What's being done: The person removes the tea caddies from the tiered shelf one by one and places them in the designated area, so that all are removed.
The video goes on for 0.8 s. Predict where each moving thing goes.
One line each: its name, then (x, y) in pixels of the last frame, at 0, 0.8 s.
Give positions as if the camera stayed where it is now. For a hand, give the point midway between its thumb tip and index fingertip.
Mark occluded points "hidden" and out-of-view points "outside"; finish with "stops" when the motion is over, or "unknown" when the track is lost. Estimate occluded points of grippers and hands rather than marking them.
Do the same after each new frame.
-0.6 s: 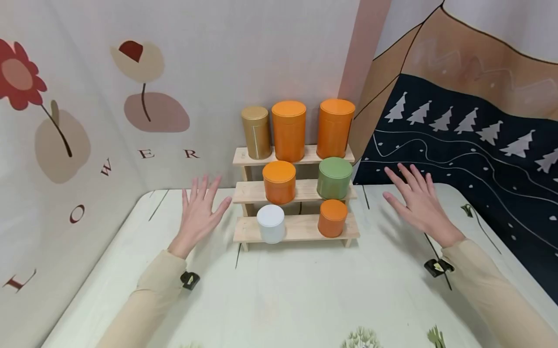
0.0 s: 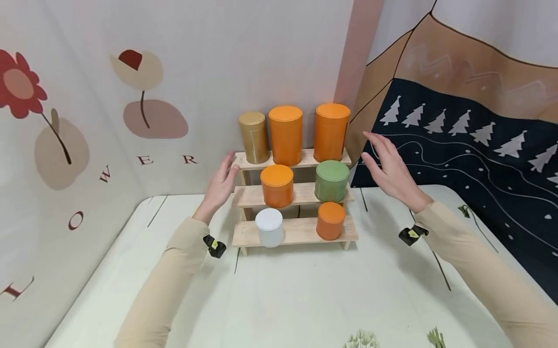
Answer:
right hand: (358, 144) (338, 112)

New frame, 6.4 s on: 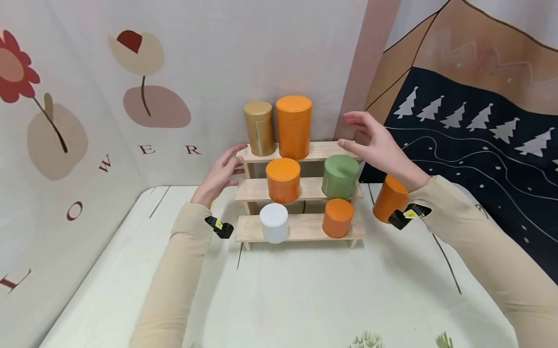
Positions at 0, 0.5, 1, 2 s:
right hand: (335, 129) (309, 119) (297, 110) (287, 109)

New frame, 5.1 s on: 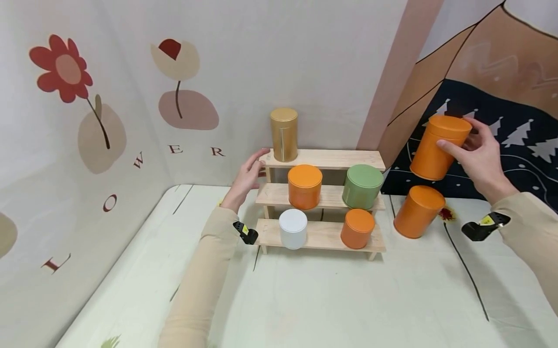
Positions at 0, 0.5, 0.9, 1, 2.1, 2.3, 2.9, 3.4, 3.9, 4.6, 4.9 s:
tall orange tea caddy: (439, 148) (450, 154) (463, 160) (463, 161) (468, 195) (466, 201) (459, 212) (454, 216) (452, 216) (451, 216) (447, 222)
right hand: (447, 130) (463, 135) (475, 142) (476, 143) (480, 183) (476, 189) (469, 201) (464, 206) (463, 207) (463, 204) (460, 194)

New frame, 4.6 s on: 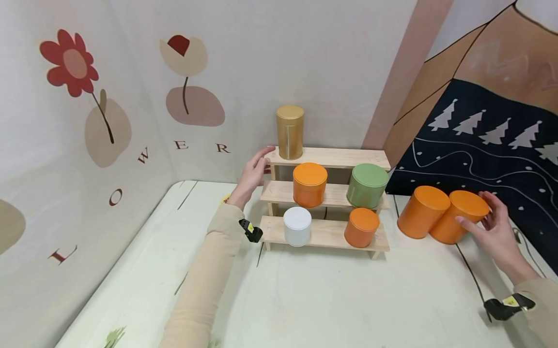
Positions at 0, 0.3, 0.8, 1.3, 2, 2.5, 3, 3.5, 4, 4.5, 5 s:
tall orange tea caddy: (459, 217) (471, 213) stops
right hand: (468, 205) (466, 195) (459, 181) (432, 170) (392, 152) (375, 140) (348, 141) (322, 132) (298, 127) (287, 117) (287, 119)

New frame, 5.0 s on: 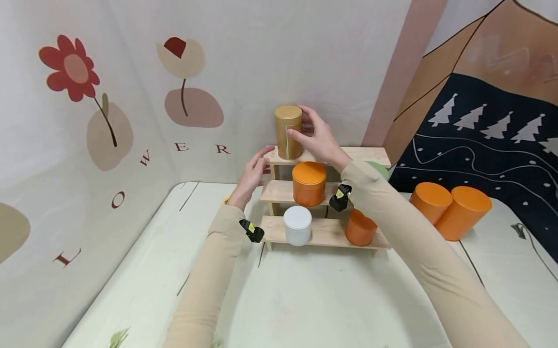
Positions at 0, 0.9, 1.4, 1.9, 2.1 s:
tall gold tea caddy: (289, 132) (309, 131) (322, 129) (352, 133) (364, 131)
right hand: (285, 118) (303, 115) (318, 114) (349, 116) (364, 115)

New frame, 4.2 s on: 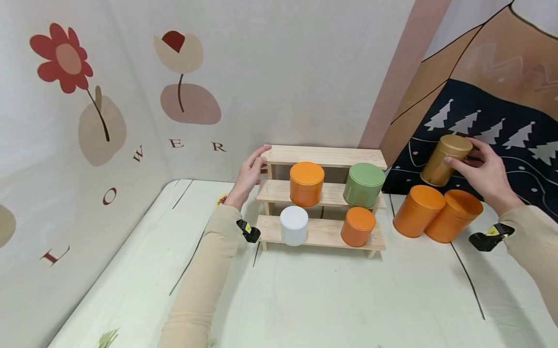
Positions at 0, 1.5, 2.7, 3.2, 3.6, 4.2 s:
tall gold tea caddy: (446, 159) (489, 199) (485, 222) (485, 222) (491, 222) (491, 222)
left hand: (259, 151) (260, 150) (259, 150) (255, 151) (251, 164) (253, 179)
right hand: (452, 146) (498, 192) (497, 217) (499, 216) (514, 202) (477, 188)

